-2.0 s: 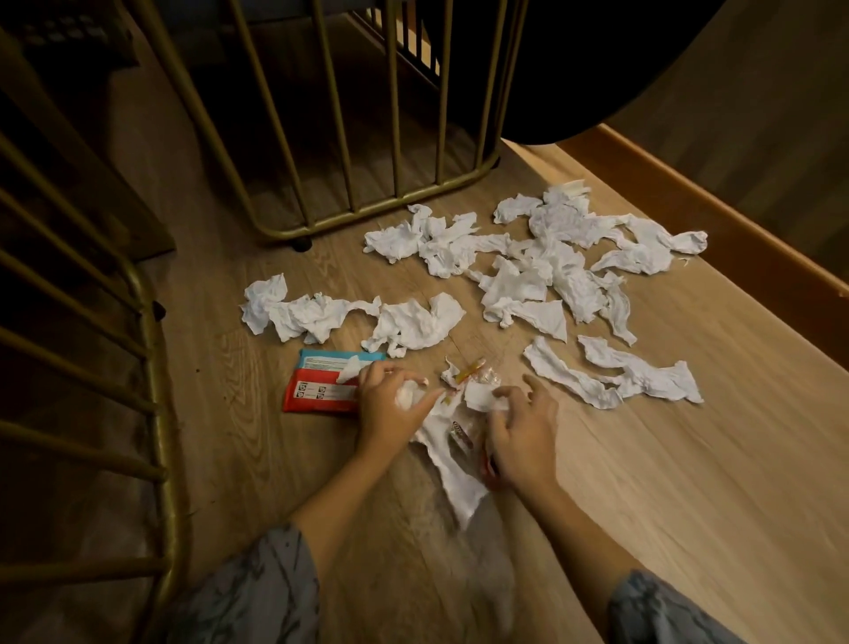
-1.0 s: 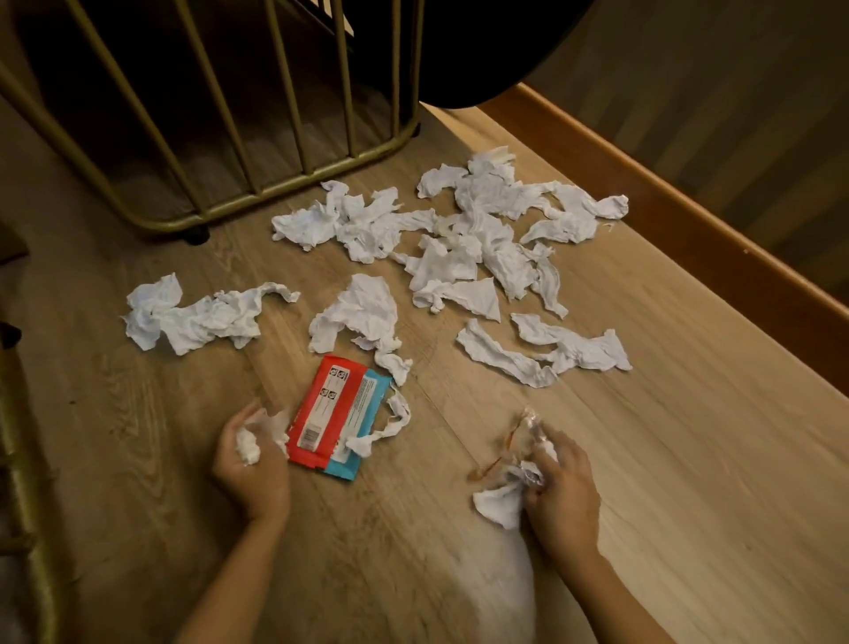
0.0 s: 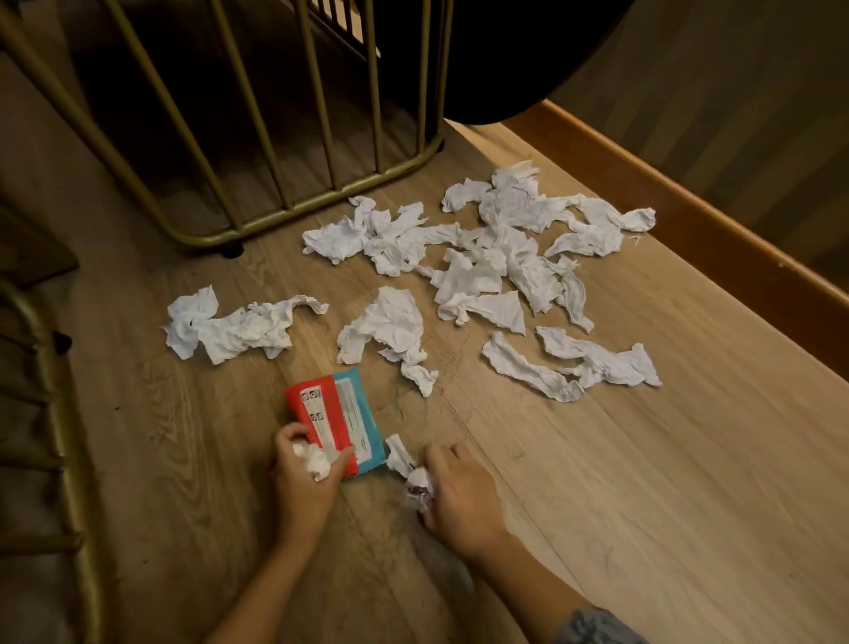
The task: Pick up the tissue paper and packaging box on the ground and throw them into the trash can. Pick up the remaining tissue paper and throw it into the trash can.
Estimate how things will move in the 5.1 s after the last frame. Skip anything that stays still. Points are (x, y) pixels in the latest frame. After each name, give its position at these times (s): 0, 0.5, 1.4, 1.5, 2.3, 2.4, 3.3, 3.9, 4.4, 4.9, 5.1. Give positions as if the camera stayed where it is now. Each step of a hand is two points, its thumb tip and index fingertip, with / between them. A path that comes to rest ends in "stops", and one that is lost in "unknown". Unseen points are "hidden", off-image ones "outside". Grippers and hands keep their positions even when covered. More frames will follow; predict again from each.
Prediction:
red and blue packet: (337, 422) (487, 333) outside outside outside stops
small white tissue wad: (313, 459) (418, 323) outside outside outside outside hidden hidden hidden hidden hidden
white tissue with clear wrapper: (413, 475) (614, 380) hidden hidden outside outside hidden hidden hidden hidden hidden
crumpled white tissue: (385, 327) (385, 327) (385, 327) (385, 327) (385, 327) (385, 327) (385, 327) (381, 359) (332, 281) hidden hidden
long crumpled white tissue: (235, 327) (235, 327) (235, 327) (235, 327) (235, 327) (235, 327) (235, 327) (235, 327) (235, 327) (244, 320) (283, 311)
small red wrapper: (236, 486) (236, 486) (236, 486) (236, 486) (236, 486) (236, 486) (236, 486) hidden hidden (383, 350) (376, 338)
left hand: (354, 454)/(315, 426) (462, 335)/(443, 317) outside outside outside outside (497, 259)/(501, 260) (395, 372)/(402, 351) (335, 250)/(354, 281) (275, 317)/(249, 320) (311, 331)/(276, 317)
right hand: (405, 483)/(413, 462) (603, 372)/(614, 365) unknown

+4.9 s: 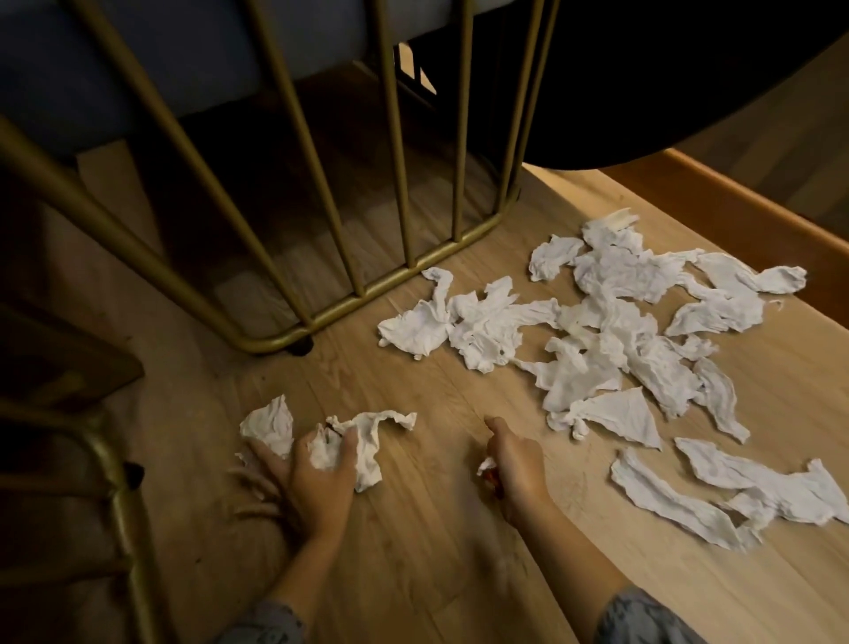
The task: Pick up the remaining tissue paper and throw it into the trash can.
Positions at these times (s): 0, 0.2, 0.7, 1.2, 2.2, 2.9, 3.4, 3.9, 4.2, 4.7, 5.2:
long crumpled white tissue: (325, 441) (367, 427) (526, 450) (565, 483) (641, 456) hidden hidden hidden hidden hidden hidden
narrow white tissue strip: (677, 505) (677, 505) (643, 478) (655, 503) hidden hidden hidden hidden hidden hidden hidden
twisted white tissue: (769, 486) (769, 486) (769, 486) (769, 486) (720, 478) hidden hidden hidden hidden hidden hidden
small red wrapper: (492, 481) (481, 465) hidden hidden hidden hidden hidden hidden hidden hidden hidden
left hand: (359, 436)/(328, 435) (400, 450)/(359, 433) (525, 474)/(516, 451) (574, 484)/(577, 454) (613, 464)/(627, 427) outside unknown
right hand: (488, 420)/(486, 454) (495, 401)/(481, 448) (660, 432)/(689, 446) (654, 522)/(668, 539) (708, 479)/(692, 461) outside unknown

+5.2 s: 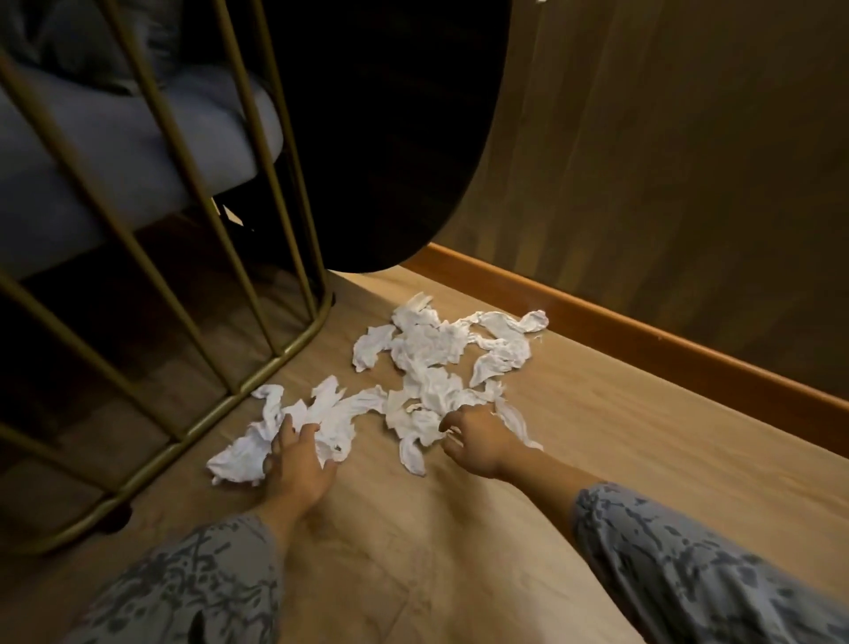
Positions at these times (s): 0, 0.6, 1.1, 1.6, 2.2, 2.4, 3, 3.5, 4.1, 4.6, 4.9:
large white tissue clump: (299, 428) (324, 412) (405, 421) (429, 484) (506, 361) (629, 287) outside outside outside hidden hidden
small crumpled white tissue: (422, 422) (406, 425) (470, 463) (537, 487) (630, 404) (760, 319) outside outside outside hidden hidden
left hand: (333, 456)/(314, 424) (328, 435)/(315, 446) (391, 420)/(406, 407) (456, 510)/(423, 473) (534, 377)/(508, 377) (613, 306)/(608, 304) outside outside outside (720, 338)/(714, 332) (539, 333)/(534, 331)
right hand: (445, 442)/(442, 429) (388, 460)/(396, 441) (467, 454)/(460, 444) (516, 506)/(524, 478) (623, 402)/(608, 413) (739, 297)/(712, 323) outside outside outside outside/(848, 291) (650, 318)/(641, 313)

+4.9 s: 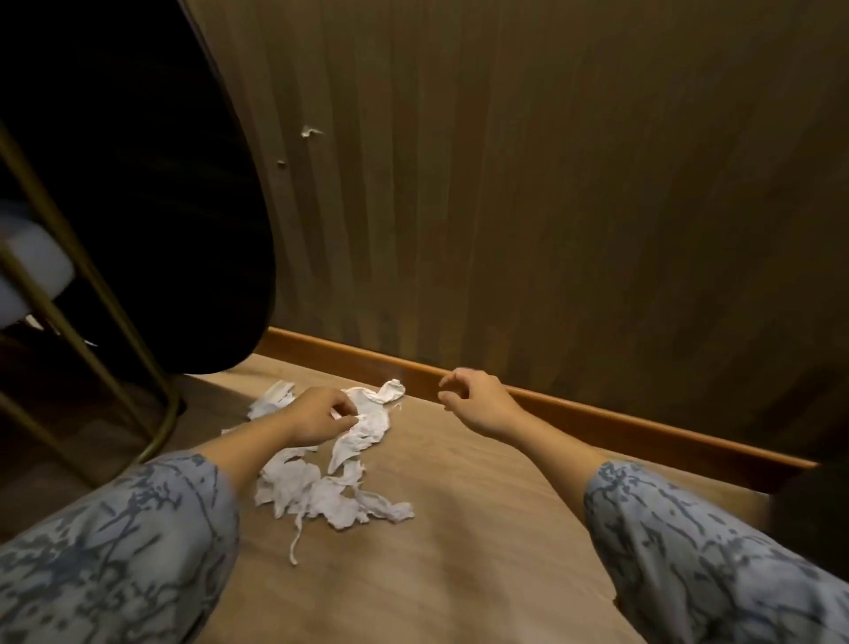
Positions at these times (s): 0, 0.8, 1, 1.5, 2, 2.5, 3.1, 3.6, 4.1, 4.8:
bunch of white tissues: (272, 402) (258, 496) (225, 521) (246, 529) (215, 452) (222, 489) (277, 438) (274, 446) (267, 472) (306, 459)
bunch of torn white tissues: (365, 422) (324, 495) (304, 533) (319, 536) (349, 467) (304, 502) (337, 440) (343, 478) (307, 496) (388, 494)
left hand: (357, 419)/(357, 415) (248, 524)/(235, 529) (207, 549)/(219, 523) (259, 540)/(242, 547) (221, 459)/(217, 444) (243, 476)/(231, 485) (295, 446)/(275, 445) (272, 450)/(279, 447) (268, 472)/(277, 447) (302, 463)/(316, 451)
right hand: (440, 390)/(437, 384) (266, 520)/(319, 478) (293, 549)/(299, 537) (309, 547)/(314, 538) (340, 462)/(342, 445) (289, 502)/(318, 496) (333, 449)/(322, 414) (348, 492)/(338, 466) (254, 543)/(299, 474) (360, 492)/(382, 474)

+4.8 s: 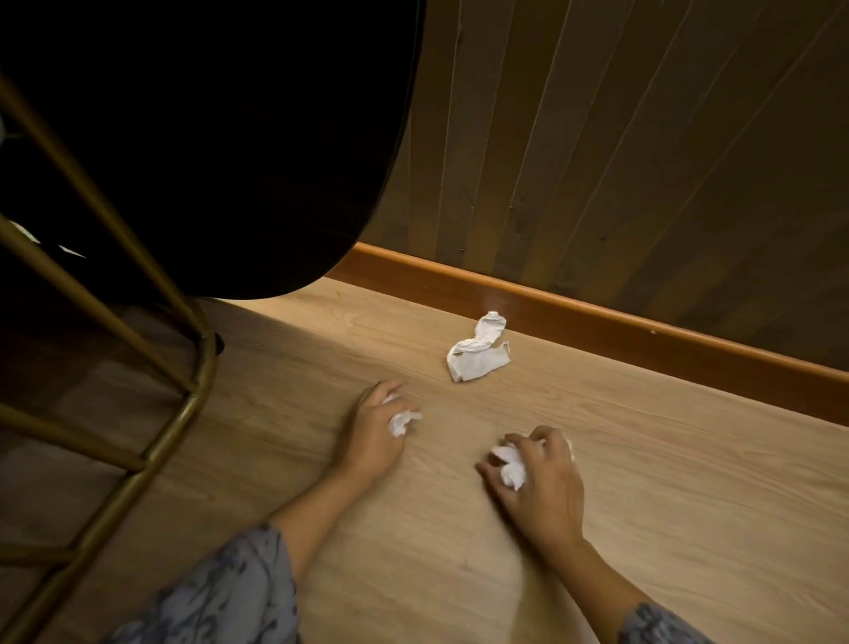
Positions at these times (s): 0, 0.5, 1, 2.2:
bunch of white tissues: (402, 421) (480, 376) (594, 337) outside
bunch of torn white tissues: (512, 465) (530, 460) (654, 433) outside
left hand: (397, 427)/(415, 412) (492, 397)/(483, 379) (602, 358)/(599, 358) outside
right hand: (484, 468)/(506, 443) (530, 455)/(533, 440) (655, 453)/(660, 446) outside

